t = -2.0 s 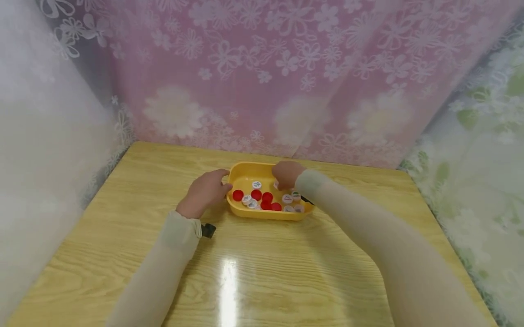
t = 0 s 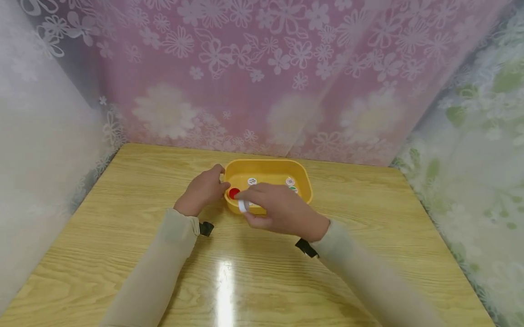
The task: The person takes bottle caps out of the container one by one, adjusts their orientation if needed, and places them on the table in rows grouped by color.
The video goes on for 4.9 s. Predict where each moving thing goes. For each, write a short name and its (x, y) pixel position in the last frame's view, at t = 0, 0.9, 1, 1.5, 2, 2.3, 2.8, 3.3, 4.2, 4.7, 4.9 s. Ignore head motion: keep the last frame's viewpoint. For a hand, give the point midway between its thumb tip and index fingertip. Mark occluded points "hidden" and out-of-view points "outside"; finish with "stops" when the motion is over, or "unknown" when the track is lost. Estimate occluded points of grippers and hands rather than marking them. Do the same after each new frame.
plain white bottle cap: (242, 206) (240, 237) (241, 240) (240, 235) (235, 238) (234, 239) stops
white bottle cap with gray emblem: (290, 182) (290, 182) (290, 182) (290, 182) (290, 182) (290, 182) (290, 182) hidden hidden hidden (267, 172)
right hand: (248, 205) (245, 240) (246, 243) (246, 238) (240, 241) (240, 242) (241, 243) (280, 181) (295, 182) (284, 178) (272, 178)

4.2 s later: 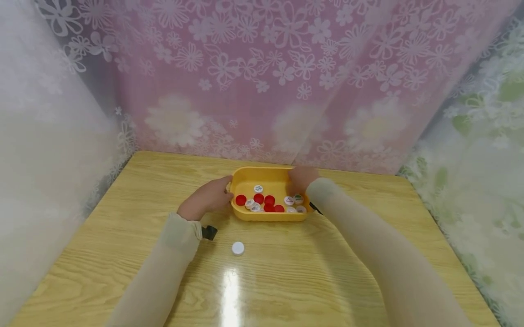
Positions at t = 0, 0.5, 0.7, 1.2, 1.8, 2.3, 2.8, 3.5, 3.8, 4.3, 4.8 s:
white bottle cap with gray emblem: hidden hidden (271, 179) (264, 230) (262, 236) (259, 243) stops
right hand: (300, 188) (289, 184) (276, 184) (267, 231) (264, 238) (263, 245) (263, 246) (262, 248) stops

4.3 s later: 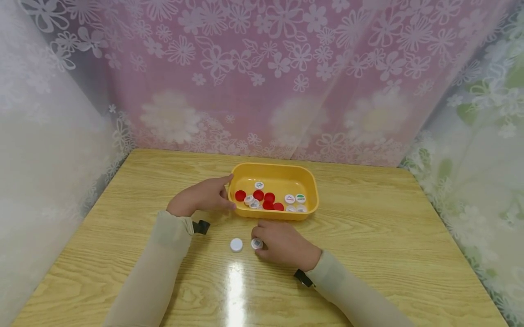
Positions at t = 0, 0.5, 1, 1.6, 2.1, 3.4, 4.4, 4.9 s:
right hand: (261, 246) (262, 247) (263, 247) (280, 221) (297, 200) (294, 206) (291, 205) (279, 202)

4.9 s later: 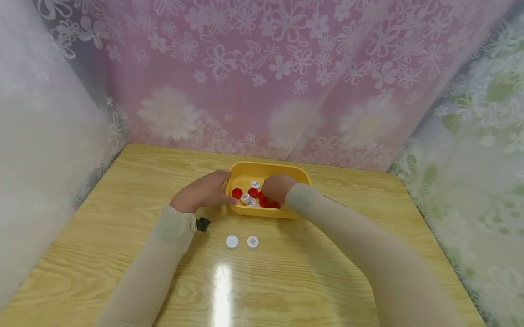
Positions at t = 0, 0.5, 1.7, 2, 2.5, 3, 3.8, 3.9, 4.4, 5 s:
white bottle cap with red lettering: hidden hidden (261, 202) (271, 220) (270, 238) (270, 241) (269, 241) (269, 242) (269, 242) (273, 243)
right hand: (276, 201) (273, 199) (262, 201) (276, 221) (277, 238) (276, 241) (275, 242) (275, 242) (274, 243) (277, 213)

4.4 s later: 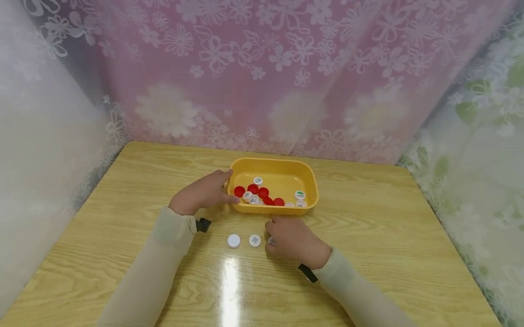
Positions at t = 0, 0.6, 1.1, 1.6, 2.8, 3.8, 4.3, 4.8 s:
white bottle cap with green logo: (300, 194) (300, 194) (300, 194) (300, 194) hidden (291, 226) (296, 241) (294, 240)
right hand: (276, 242) (279, 212) (300, 170) (297, 181) (299, 189) (292, 224) (298, 244) (296, 244)

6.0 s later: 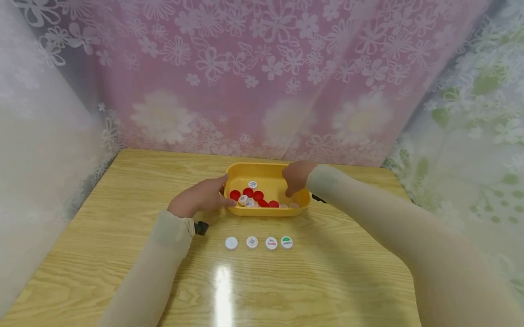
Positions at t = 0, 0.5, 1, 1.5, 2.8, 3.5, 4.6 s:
white bottle cap with faint print: (294, 205) hidden hidden hidden hidden (294, 211) (300, 242)
left hand: (239, 188) (239, 189) (238, 188) (238, 187) (241, 206) (242, 201) (233, 192)
right hand: (295, 193) (301, 205) (298, 205) (295, 204) (291, 201) (296, 213) (301, 239)

